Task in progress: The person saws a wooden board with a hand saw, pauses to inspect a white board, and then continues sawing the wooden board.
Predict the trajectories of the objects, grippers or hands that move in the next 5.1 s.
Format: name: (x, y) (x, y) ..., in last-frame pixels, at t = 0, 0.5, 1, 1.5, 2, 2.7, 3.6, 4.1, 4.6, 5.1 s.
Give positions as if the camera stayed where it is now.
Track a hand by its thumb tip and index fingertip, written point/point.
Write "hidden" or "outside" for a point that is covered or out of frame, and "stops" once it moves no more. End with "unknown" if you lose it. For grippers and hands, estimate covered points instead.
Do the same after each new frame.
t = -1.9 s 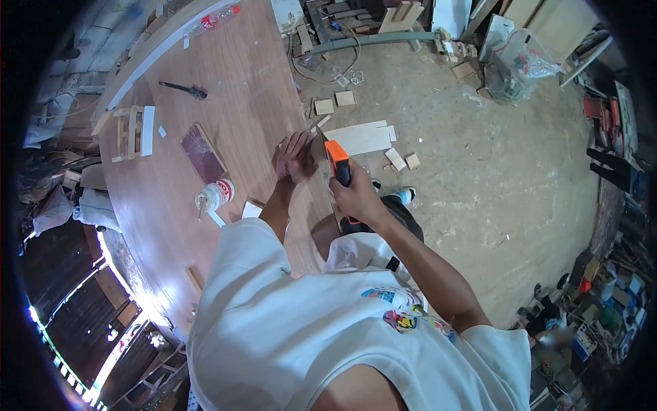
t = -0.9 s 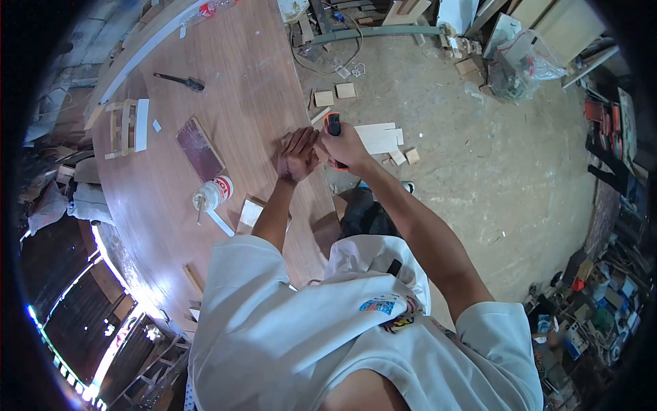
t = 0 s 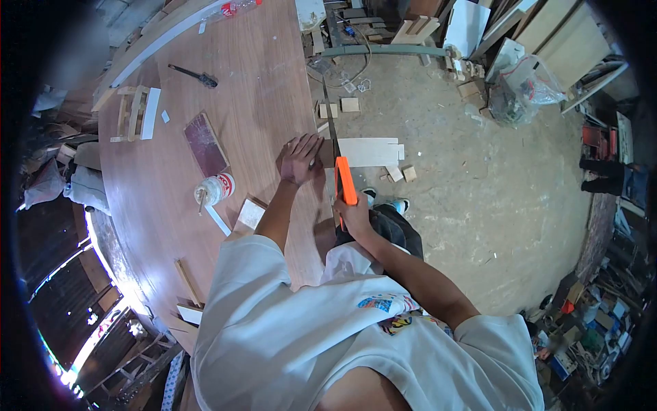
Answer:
hand saw with orange and black handle: (342, 165) (337, 188) (415, 161) (466, 244) (442, 266) (431, 250) (458, 212) (381, 188) (364, 186) (352, 177)
notched wooden board with one white face: (357, 152) (357, 150) (360, 149) (365, 132) (430, 161) (441, 174) (356, 143) (365, 144) (358, 142) (356, 144)
left hand: (318, 161)/(321, 139) (318, 161)/(320, 136) (322, 165)/(320, 137) (341, 162)/(329, 146) (377, 175)/(421, 196) (396, 196)/(411, 197) (329, 168)/(327, 146) (325, 167)/(326, 146) stops
right hand: (335, 203)/(338, 203) (329, 224)/(333, 222) (394, 223)/(402, 227) (445, 244)/(447, 245) (432, 268)/(430, 266) (422, 262)/(423, 261) (450, 242)/(455, 235) (384, 243)/(388, 228) (365, 243)/(370, 228) (352, 218)/(354, 201)

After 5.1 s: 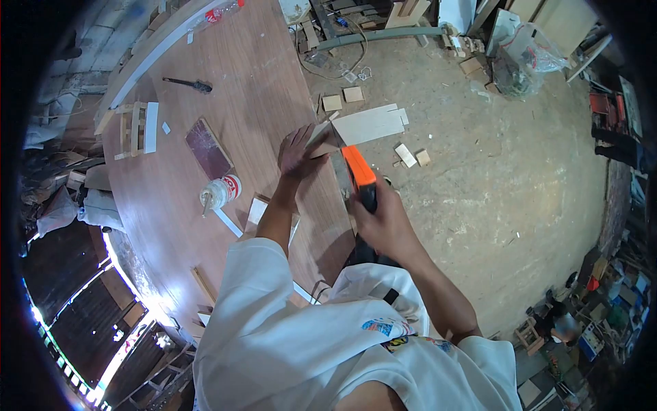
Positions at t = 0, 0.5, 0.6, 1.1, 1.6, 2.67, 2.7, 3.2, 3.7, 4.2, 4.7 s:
hand saw with orange and black handle: (352, 157) (352, 155) (347, 149) (352, 153) (343, 136) (349, 142) (350, 141) (340, 128) (356, 147) (336, 126) (343, 130)
notched wooden board with one white face: (359, 128) (359, 128) (360, 127) (362, 129) (369, 126) (369, 127) (369, 126) (368, 124) (364, 124) (371, 130) (379, 128)
right hand: (357, 202)/(358, 184) (353, 192)/(357, 179) (350, 187)/(353, 178) (350, 190)/(351, 179) (343, 161)/(345, 152) (348, 176)/(351, 167) (349, 177)/(355, 171) (336, 149)/(338, 146) (354, 174)/(359, 168) (330, 140)/(332, 139) (338, 142)/(341, 142)

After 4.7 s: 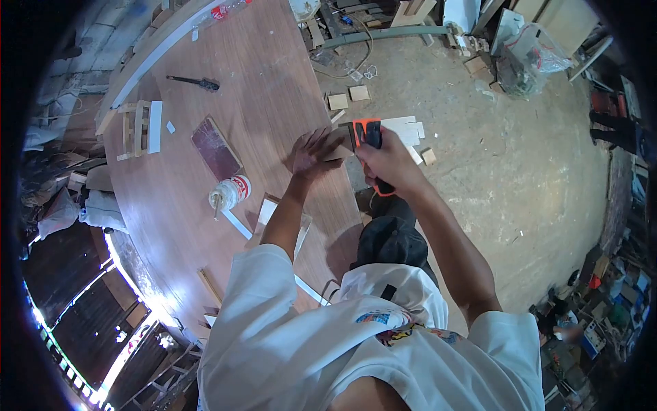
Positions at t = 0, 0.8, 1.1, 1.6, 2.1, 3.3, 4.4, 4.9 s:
hand saw with orange and black handle: (364, 132) (353, 104) (362, 134) (370, 94) (364, 94) (358, 132) (379, 130) (398, 152)
notched wooden board with one white face: (392, 128) (397, 124) (401, 122) (341, 145) (405, 119) (378, 130) (396, 125) (382, 124)
right hand: (359, 144)/(362, 144) (341, 122)/(346, 124) (337, 111)/(343, 112) (354, 114)/(360, 112) (350, 113)/(355, 112) (355, 157)/(356, 157) (379, 164)/(386, 152) (399, 198)/(401, 180)

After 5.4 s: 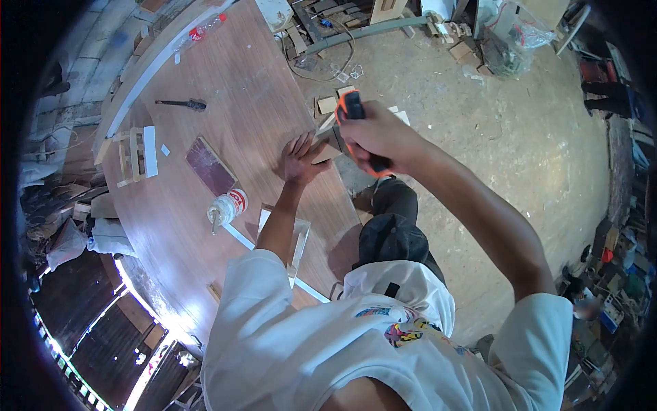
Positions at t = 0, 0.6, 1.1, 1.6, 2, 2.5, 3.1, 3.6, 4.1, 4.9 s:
hand saw with orange and black handle: (349, 107) (339, 127) (354, 175) (356, 156) (384, 188) (349, 125) (336, 124) (388, 166) (388, 177) (366, 151)
notched wooden board with one white face: (328, 146) (366, 124) (361, 131) (362, 130) (363, 130) (380, 120) (365, 123) (364, 125) (364, 126) (368, 122)
right hand: (342, 133)/(349, 136) (334, 145)/(337, 147) (352, 215)/(358, 213) (358, 207)/(363, 201) (395, 253)/(399, 233) (344, 139)/(350, 145) (333, 146)/(337, 146) (395, 223)/(402, 221) (395, 238)/(397, 230) (371, 193)/(376, 192)

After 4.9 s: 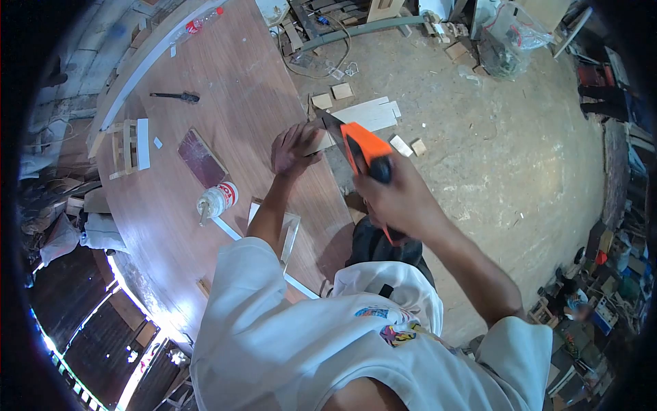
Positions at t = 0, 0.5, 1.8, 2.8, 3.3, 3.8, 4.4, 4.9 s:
hand saw with orange and black handle: (355, 139) (328, 120) (329, 117) (338, 135) (345, 129) (334, 131) (343, 162) (340, 153)
notched wooden board with one white face: (360, 116) (347, 133) (358, 118) (356, 123) (379, 114) (374, 117) (352, 121) (354, 123)
left hand: (320, 153)/(318, 129) (319, 155)/(317, 131) (319, 153)/(319, 130) (320, 156)/(319, 129) (321, 155)/(320, 131) (319, 156)/(318, 134) (309, 153)/(303, 145) (318, 151)/(310, 132)
right hand: (360, 181)/(365, 181) (302, 101)/(305, 102) (322, 135)/(327, 137) (335, 175)/(342, 169) (347, 145)/(348, 146) (312, 112)/(316, 116) (342, 198)/(346, 197) (337, 196)/(346, 193)

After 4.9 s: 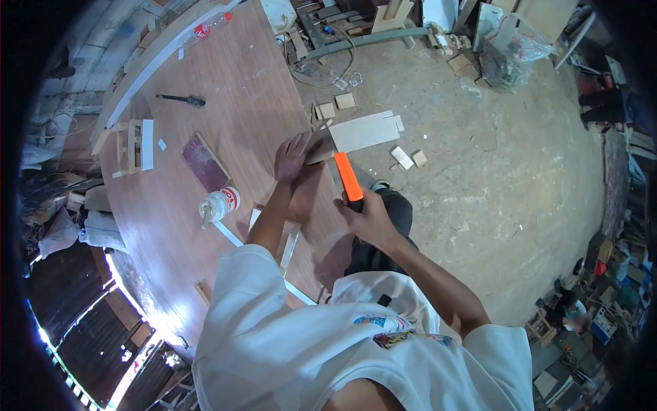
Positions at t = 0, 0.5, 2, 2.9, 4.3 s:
hand saw with orange and black handle: (342, 162) (351, 143) (343, 171) (378, 142) (338, 165)
notched wooden board with one white face: (356, 134) (354, 123) (355, 133) (327, 149) (354, 134)
right hand: (338, 204)/(347, 201) (350, 152)/(355, 153) (337, 207)/(347, 208) (392, 173)/(401, 172) (334, 210)/(342, 208)

